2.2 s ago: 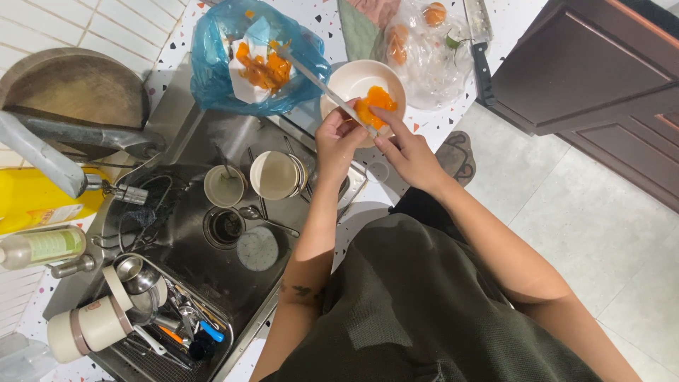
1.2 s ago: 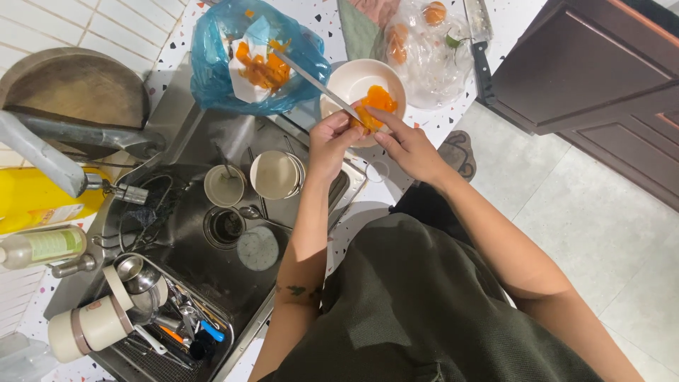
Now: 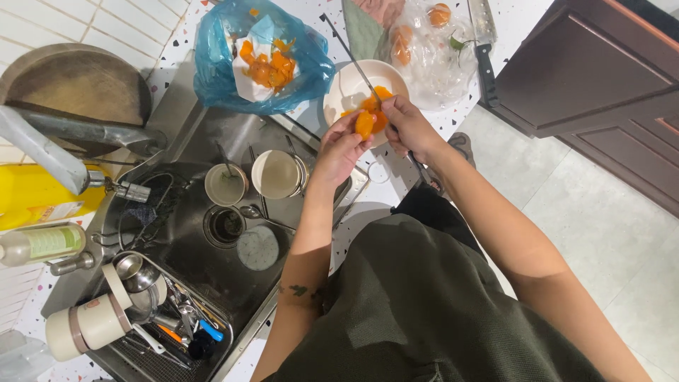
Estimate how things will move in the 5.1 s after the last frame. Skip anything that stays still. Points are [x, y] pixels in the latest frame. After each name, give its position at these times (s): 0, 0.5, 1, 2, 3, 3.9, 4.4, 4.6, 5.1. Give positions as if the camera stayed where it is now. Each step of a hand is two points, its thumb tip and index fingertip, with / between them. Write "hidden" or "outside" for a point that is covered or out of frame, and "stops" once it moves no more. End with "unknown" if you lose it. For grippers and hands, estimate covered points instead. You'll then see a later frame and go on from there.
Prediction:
long thin knife: [368, 84] [339, 96] [358, 88] [331, 111] [330, 109] [329, 112] [331, 103] [330, 105] [353, 108]
peeled orange fruit piece: [364, 124] [357, 118] [367, 121] [362, 117] [358, 114] [357, 116] [361, 114] [359, 113] [374, 114]
left hand: [360, 135]/[360, 111] [357, 123]/[350, 107] [357, 117]/[354, 99] [351, 119]/[356, 106] [346, 114]/[351, 96] [342, 114]/[350, 97] [352, 117]/[351, 97] [351, 116]/[351, 98] [368, 117]/[373, 98]
right hand: [387, 101]/[385, 109] [373, 127]/[366, 111] [392, 117]/[376, 106] [381, 140]/[370, 116] [376, 143]/[367, 120] [374, 142]/[369, 123] [375, 137]/[372, 117] [378, 138]/[369, 114] [387, 140]/[388, 120]

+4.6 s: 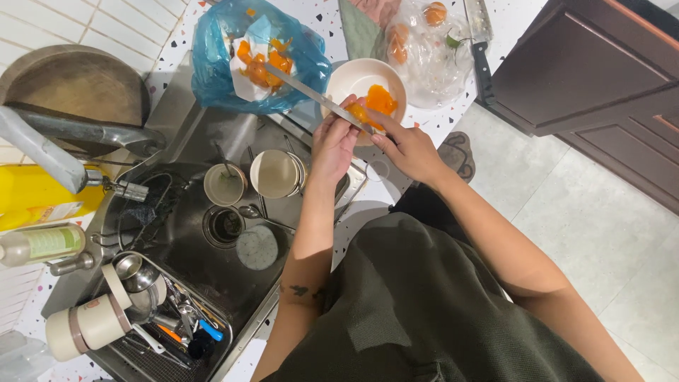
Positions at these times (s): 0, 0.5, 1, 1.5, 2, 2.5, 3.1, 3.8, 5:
long thin knife: [329, 104] [351, 107] [369, 95] [358, 99] [350, 92] [347, 92] [386, 80] [404, 86] [528, 90]
peeled orange fruit piece: [358, 112] [373, 113] [392, 111] [387, 114] [383, 115] [379, 114] [368, 116] [329, 97] hidden
small orange fruit: [398, 34] hidden hidden hidden hidden hidden hidden hidden [418, 29]
clear plastic bag: [428, 58] [428, 58] [428, 58] [428, 58] [428, 58] [428, 58] [428, 58] [428, 58] [457, 53]
left hand: [349, 115]/[350, 97] [366, 117]/[371, 97] [385, 117]/[388, 96] [380, 123]/[382, 96] [376, 123]/[380, 101] [371, 126]/[374, 100] [366, 126]/[364, 94] [324, 105]/[319, 90] [429, 51]/[419, 57]
right hand: [376, 136]/[367, 113] [386, 139]/[386, 119] [400, 133]/[402, 107] [394, 136]/[393, 108] [385, 131]/[390, 110] [381, 129]/[385, 111] [402, 105]/[399, 93] [422, 114]/[417, 90] [549, 97]/[542, 78]

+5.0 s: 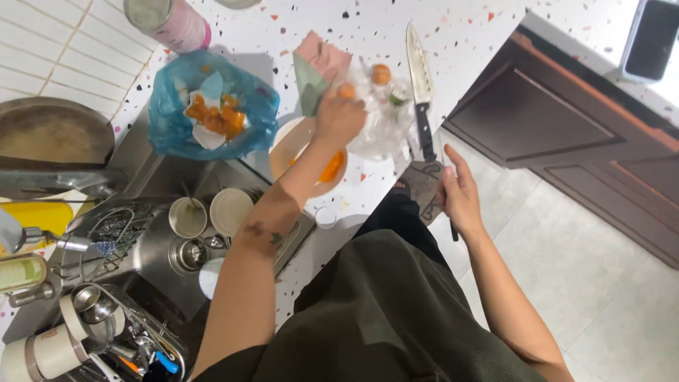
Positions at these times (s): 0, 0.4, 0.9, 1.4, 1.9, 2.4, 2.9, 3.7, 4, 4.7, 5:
long thin knife: [435, 159] [431, 109] [433, 97] [428, 72] [381, 75] [288, 113] [382, 18] [363, 61] [375, 53] [156, 163] [156, 196]
small orange fruit: [381, 74] [381, 74] [381, 74] [381, 74] [378, 93] [286, 149] [233, 183] [161, 230] [161, 243] [153, 240] [151, 243]
small orange fruit: [346, 92] [344, 96] [341, 100] [354, 101] [328, 124] [306, 161] [169, 245] [194, 233] [193, 240] [195, 226] [195, 230]
small orange fruit: [346, 116] [346, 116] [346, 116] [346, 116] [346, 116] [346, 116] [346, 116] [377, 98] [324, 128] [175, 211] [159, 232]
clear plastic bag: [377, 119] [391, 110] [380, 122] stops
left hand: [362, 109]/[354, 113] [374, 107]/[375, 106] [349, 126]/[342, 102] [370, 105]/[345, 84] [317, 110]/[329, 111] [288, 128]/[309, 124] [140, 234]/[118, 243] [161, 226]/[168, 214] [169, 230]/[181, 223] [164, 221]/[180, 211] [169, 223]/[172, 210]
right hand: [451, 168]/[449, 147] [448, 133]/[444, 112] [454, 119]/[448, 102] [429, 99]/[442, 75] [378, 101]/[390, 57] [306, 159]/[305, 84] [393, 47]/[396, 29] [381, 97]/[388, 53] [395, 90]/[398, 50] [186, 204]/[173, 170] [165, 229]/[158, 196]

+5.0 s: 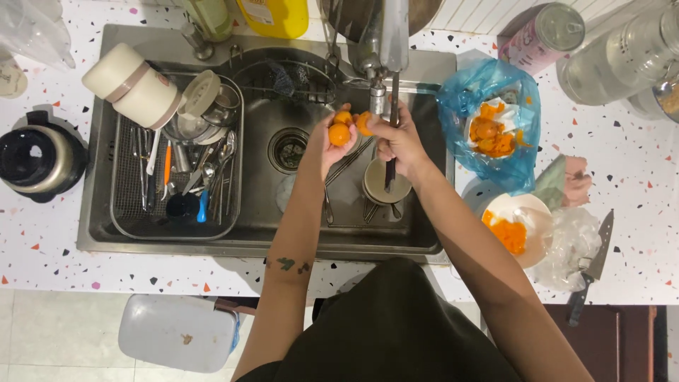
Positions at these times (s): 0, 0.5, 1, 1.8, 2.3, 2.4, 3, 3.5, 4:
long thin knife: [395, 101] hidden hidden [620, 247] [666, 259] outside [565, 197] [547, 165] [547, 148]
small orange fruit: [343, 118] [336, 95] [369, 127] [622, 282] outside stops
small orange fruit: [338, 135] [329, 108] [342, 135] [542, 264] [565, 267] [582, 284] [543, 202] [531, 173] [548, 169]
small orange fruit: [366, 123] [382, 177] [457, 260] [628, 289] [659, 290] outside stops
left hand: [335, 109]/[348, 105] [332, 83]/[337, 86] [348, 117]/[355, 111] [564, 244]/[565, 250] [586, 250]/[582, 256] [606, 269]/[604, 273] [535, 175]/[555, 195] [523, 159]/[539, 162] [536, 153]/[557, 164]
right hand: [368, 125]/[388, 100] [369, 183]/[397, 142] [437, 262]/[475, 221] [583, 274]/[643, 264] [632, 272]/[658, 268] outside [572, 251]/[591, 223] [558, 217]/[575, 187] [556, 196]/[559, 175]

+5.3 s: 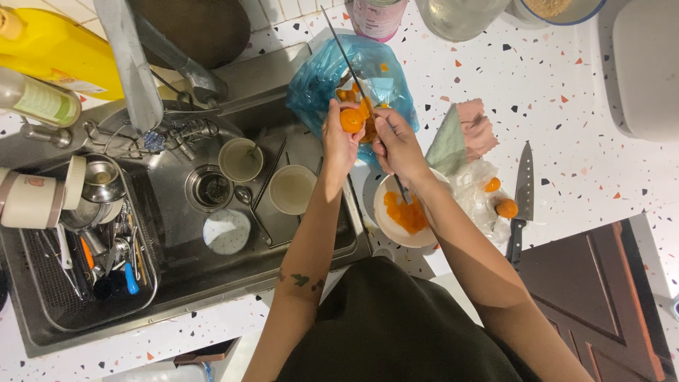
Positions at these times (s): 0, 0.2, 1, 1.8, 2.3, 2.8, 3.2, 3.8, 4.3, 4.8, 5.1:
long thin knife: [359, 85] [357, 84] [349, 76] [318, 97] [325, 88] [361, 83] [320, 91] [326, 84] [354, 68] [323, 87] [328, 80]
small orange fruit: [351, 120] [349, 119] [338, 112] [338, 113] [342, 117] [338, 116] [337, 111] [341, 111] [337, 105] [340, 107] [344, 110]
left hand: [332, 99]/[356, 107] [325, 98]/[344, 104] [353, 123]/[336, 98] [349, 126]/[334, 100] [349, 132]/[337, 104] [348, 133]/[334, 98] [347, 124]/[330, 100] [351, 126]/[336, 101] [346, 123]/[332, 94] [345, 120]/[334, 98] [349, 124]/[340, 101]
right hand: [382, 116]/[371, 113] [381, 115]/[369, 111] [373, 106]/[363, 105] [357, 130]/[348, 98] [362, 121]/[350, 106] [384, 102]/[372, 92] [358, 124]/[351, 92] [360, 122]/[350, 96] [383, 108]/[374, 88] [364, 125]/[356, 91] [364, 120]/[355, 93]

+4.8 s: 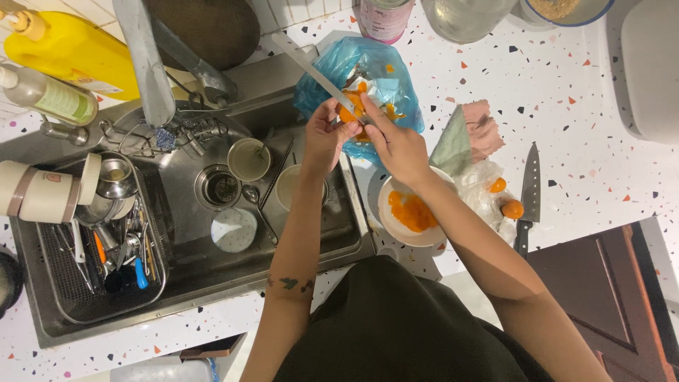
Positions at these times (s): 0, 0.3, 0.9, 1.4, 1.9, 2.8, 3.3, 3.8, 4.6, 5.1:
long thin knife: [332, 90] [337, 84] [354, 84] [339, 91] [340, 84] [352, 82] [351, 70] [340, 84] [349, 80] [356, 77]
small orange fruit: [349, 110] [352, 114] [360, 117] [356, 110] [356, 111] [358, 110] [364, 102] [362, 107] [366, 113] [370, 110]
left hand: [354, 123]/[343, 101] [357, 127]/[349, 104] [360, 134]/[357, 103] [360, 123]/[352, 96] [360, 125]/[351, 100] [356, 127]/[352, 94] [367, 127]/[350, 88] [370, 127]/[355, 93] [368, 134]/[360, 97] [371, 130]/[362, 92]
right hand: [372, 128]/[365, 95] [372, 123]/[363, 97] [378, 116]/[364, 106] [378, 128]/[372, 96] [379, 126]/[369, 100] [389, 122]/[373, 102] [386, 122]/[379, 94] [379, 128]/[372, 98] [386, 120]/[372, 95] [392, 119]/[380, 102]

